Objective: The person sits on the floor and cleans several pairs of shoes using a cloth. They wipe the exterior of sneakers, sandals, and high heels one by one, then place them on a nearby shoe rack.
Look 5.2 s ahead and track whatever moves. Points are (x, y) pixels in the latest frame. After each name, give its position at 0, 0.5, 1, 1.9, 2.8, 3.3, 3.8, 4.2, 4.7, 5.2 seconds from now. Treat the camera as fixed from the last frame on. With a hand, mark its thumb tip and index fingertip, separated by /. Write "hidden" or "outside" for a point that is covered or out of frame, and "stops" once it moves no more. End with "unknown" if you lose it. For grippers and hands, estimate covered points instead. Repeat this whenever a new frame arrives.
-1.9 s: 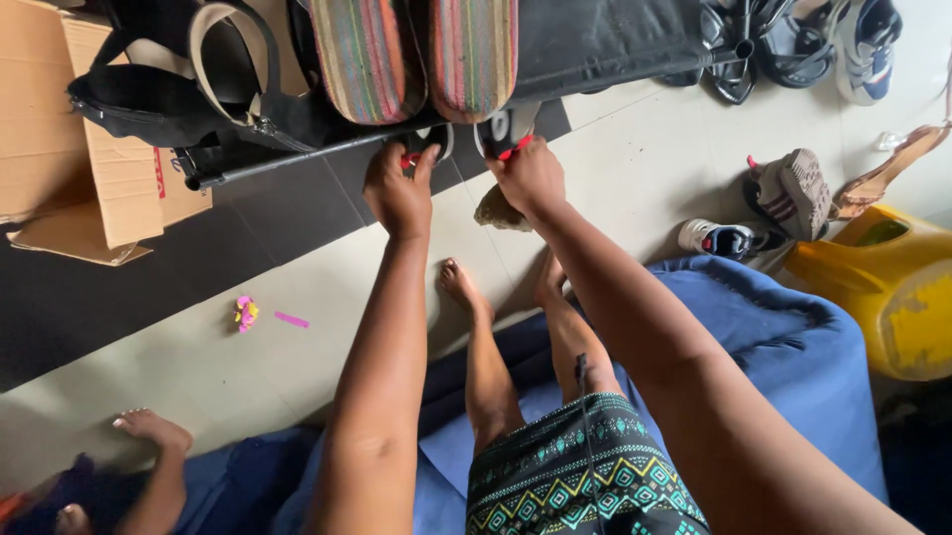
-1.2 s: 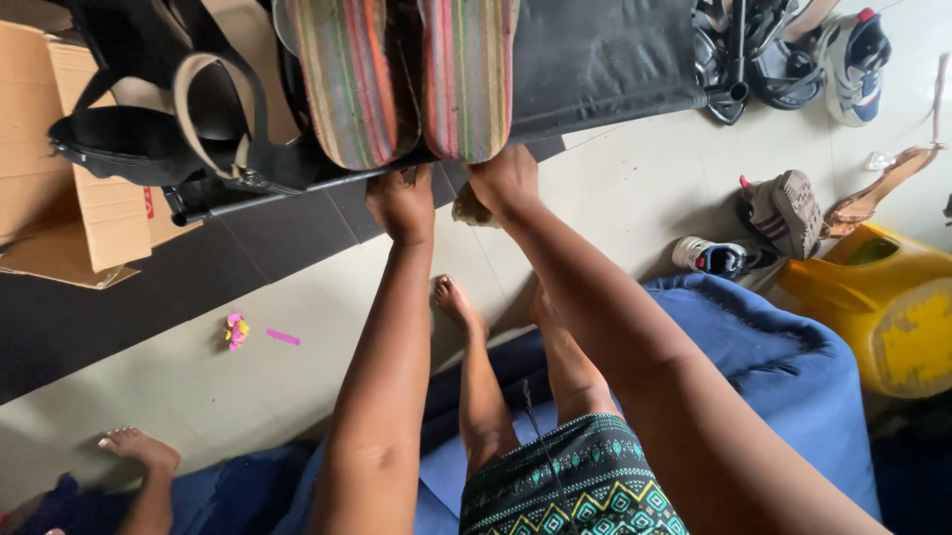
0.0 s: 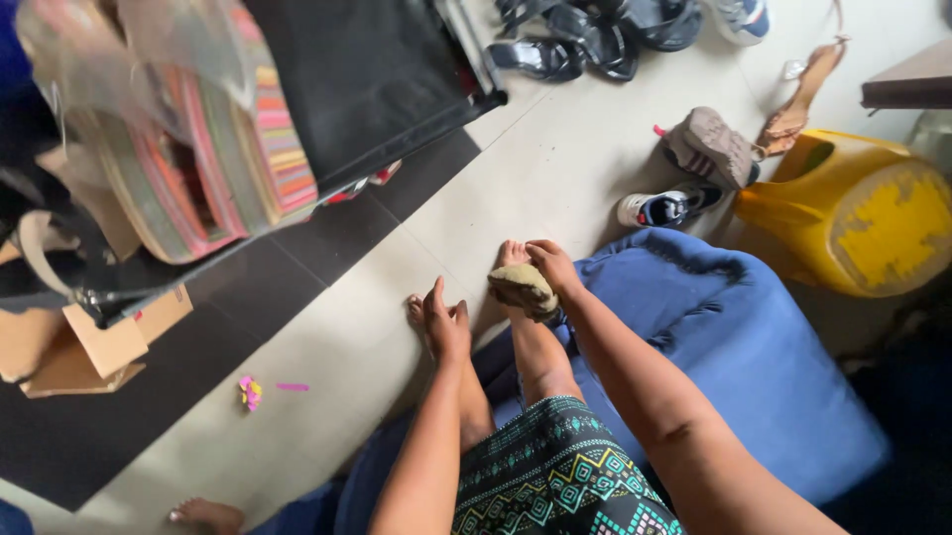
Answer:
olive-beige cleaning cloth: (522, 288) (557, 266) (529, 231) (632, 106) outside (691, 47) (745, 62) (639, 87) (467, 201) (470, 220)
black block-heel sandal with ankle strap: hidden outside outside outside outside (618, 28) (558, 125) (552, 160) (434, 222) (473, 257)
left hand: (460, 302)/(439, 278) (456, 258)/(454, 231) (489, 226)/(488, 198) (609, 74)/(603, 56) (602, 105)/(592, 106) (607, 11)/(602, 43) (584, 85)/(561, 89) (575, 185)/(531, 147) (428, 263)/(394, 211) (497, 289)/(459, 244)
right hand: (530, 247)/(525, 245) (583, 219)/(563, 214) (553, 184)/(533, 186) (645, 57)/(627, 66) outside (703, 3)/(678, 12) outside/(739, 3) (682, 48)/(684, 54) (483, 273)/(479, 180) (490, 279)/(472, 230)

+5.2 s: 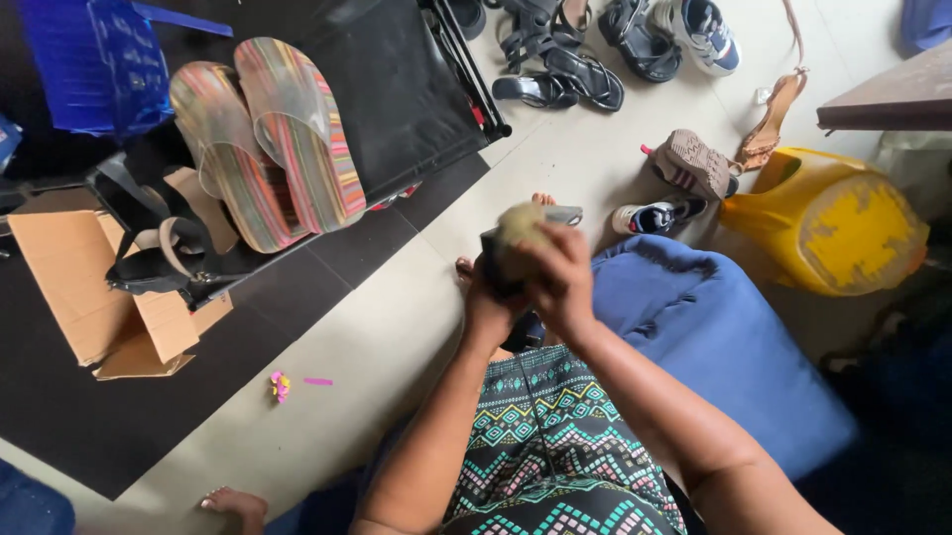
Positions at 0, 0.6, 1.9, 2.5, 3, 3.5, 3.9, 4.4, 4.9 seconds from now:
olive-beige cleaning cloth: (519, 235) (638, 159) (643, 223) (588, 257) (602, 135) (667, 209) (691, 202) (739, 119) (671, 134)
black block-heel sandal with ankle strap: (506, 265) (582, 222) (619, 169) (577, 186) (586, 190) (638, 179) (656, 136) (624, 148) (668, 122)
left hand: (532, 286)/(501, 253) (569, 264)/(541, 233) (566, 169)/(573, 177) (502, 194)/(543, 182) (545, 190)/(554, 195) (613, 198)/(608, 189) (577, 223)/(560, 217) (608, 208)/(588, 190) (640, 220)/(611, 177)
right hand: (533, 276)/(522, 241) (635, 175)/(634, 154) (679, 254)/(651, 233) (597, 280)/(587, 259) (616, 156)/(607, 121) (651, 216)/(631, 200) (677, 196)/(670, 173) (737, 127)/(748, 86) (687, 155)/(685, 133)

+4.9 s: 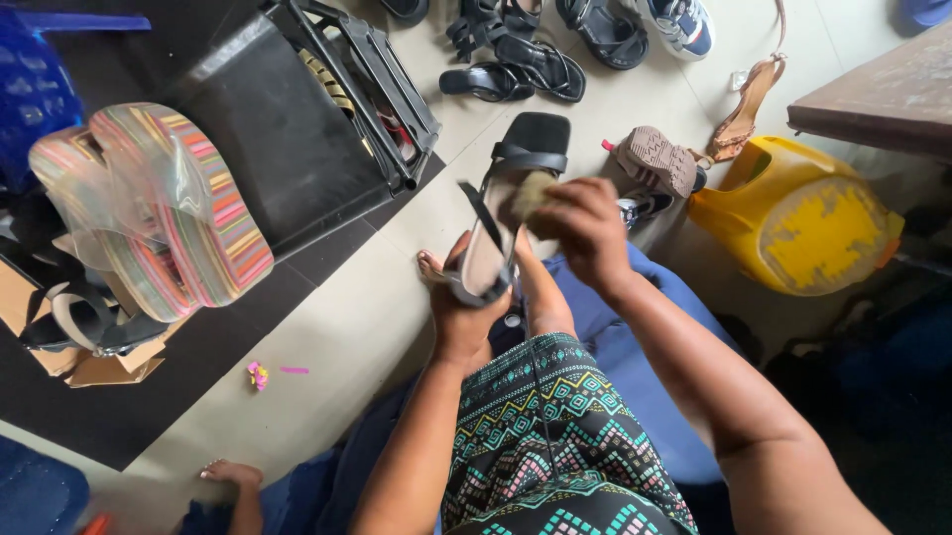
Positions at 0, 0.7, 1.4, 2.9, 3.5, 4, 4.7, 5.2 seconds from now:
olive-beige cleaning cloth: (534, 201) (573, 157) (565, 155) (502, 165) (438, 276) (466, 264) (531, 286) (517, 264)
black block-heel sandal with ankle strap: (501, 208) (519, 249) (514, 266) (462, 252) (423, 241) (439, 242) (505, 238) (520, 241)
left hand: (509, 284)/(476, 240) (520, 305)/(491, 248) (480, 303)/(493, 267) (471, 314)/(432, 278) (422, 304)/(400, 269) (437, 299)/(420, 260) (501, 310)/(463, 250) (498, 307)/(483, 272)
right hand: (554, 222)/(545, 202) (558, 193)/(563, 162) (564, 196)/(556, 170) (510, 205)/(499, 181) (463, 317)/(443, 290) (488, 312)/(471, 299) (554, 276)/(538, 248) (537, 305)/(524, 269)

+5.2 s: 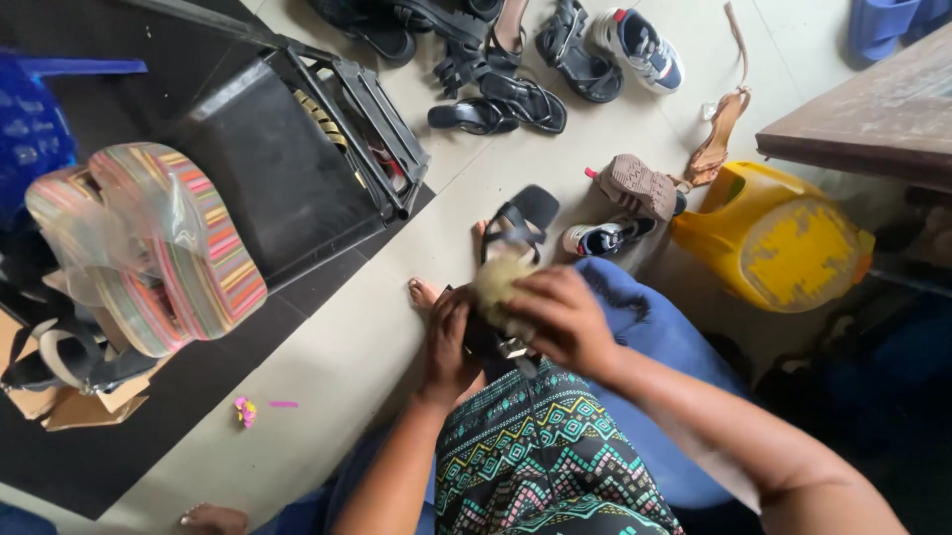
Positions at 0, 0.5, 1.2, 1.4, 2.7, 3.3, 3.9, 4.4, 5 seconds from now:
olive-beige cleaning cloth: (503, 290) (576, 225) (471, 286) (491, 271) (550, 210) (512, 234) (516, 269) (640, 175) (532, 239)
black block-heel sandal with ankle strap: (506, 267) (545, 281) (505, 307) (507, 327) (482, 267) (508, 314) (493, 316) (384, 283) (274, 174)
left hand: (488, 332)/(471, 299) (517, 324)/(530, 301) (479, 343)/(481, 309) (477, 345)/(490, 319) (501, 287)/(473, 271) (504, 339)/(500, 308) (481, 347)/(488, 315) (388, 351)/(348, 295) (357, 233)/(299, 235)
right hand: (524, 329)/(510, 294) (561, 219)/(587, 212) (501, 330)/(475, 292) (507, 318)/(480, 305) (577, 248)/(562, 204) (550, 286)/(524, 222) (511, 274)/(491, 222) (635, 173)/(657, 142) (524, 239)/(539, 199)

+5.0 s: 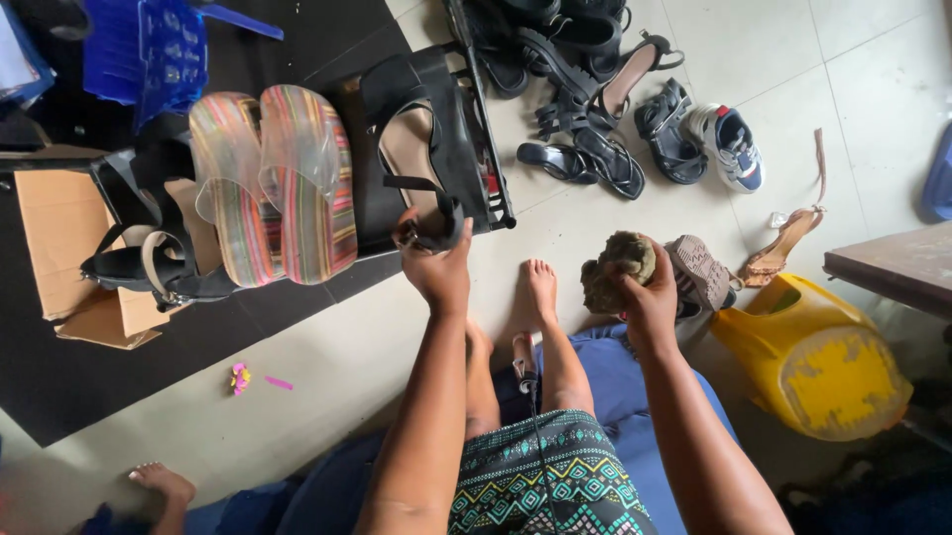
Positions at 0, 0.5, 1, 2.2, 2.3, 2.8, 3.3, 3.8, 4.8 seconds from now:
olive-beige cleaning cloth: (619, 270) (607, 277) (597, 273) (779, 273) (798, 278) (790, 190) (784, 170) (773, 152) (845, 214)
black block-heel sandal with ankle strap: (412, 153) (400, 163) (375, 158) stops
black block-heel sandal with ankle strap: (628, 80) (628, 80) (628, 80) (628, 80) (628, 80) (628, 80) (628, 80) (647, 73) (762, 220)
left hand: (469, 222)/(420, 210) (457, 226)/(403, 214) (464, 255)/(415, 241) (649, 258)/(641, 242) (660, 258)/(652, 244) (635, 179)/(627, 178) (658, 100)/(643, 106) (676, 36)/(654, 38) (779, 224)/(787, 234)
right hand: (613, 268)/(634, 237) (600, 275)/(619, 243) (593, 276)/(611, 240) (783, 266)/(797, 252) (798, 268)/(813, 253) (799, 183)/(806, 169) (788, 162)/(791, 154) (775, 142)/(775, 138) (831, 229)/(879, 199)

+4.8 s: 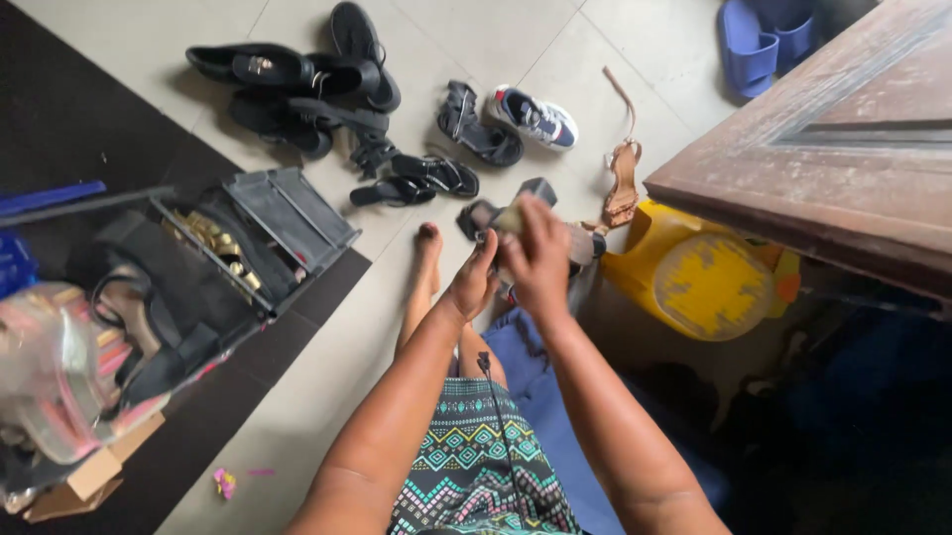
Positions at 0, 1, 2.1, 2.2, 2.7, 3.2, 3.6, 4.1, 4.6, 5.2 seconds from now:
olive-beige cleaning cloth: (513, 223) (458, 313) (451, 312) (464, 297) (459, 312) (381, 295) (436, 278) (505, 285) (459, 298) (377, 313)
black block-heel sandal with ankle strap: (506, 220) (410, 322) (376, 321) (385, 308) (426, 313) (384, 312) (388, 328) (390, 347) (390, 310) (398, 273)
left hand: (489, 237)/(517, 234) (402, 357)/(410, 352) (376, 401)/(376, 384) (379, 396)/(384, 383) (326, 372)/(336, 338) (343, 344)/(339, 316) (354, 344)/(312, 309) (364, 355)/(311, 315) (349, 332)/(331, 311) (350, 308)/(330, 287)
right hand: (512, 239)/(532, 201) (449, 323)/(455, 289) (459, 315)/(457, 293) (465, 301)/(470, 277) (435, 310)/(454, 283) (377, 339)/(388, 299) (434, 315)/(433, 278) (514, 297)/(503, 274) (469, 315)/(463, 287) (404, 342)/(392, 308)

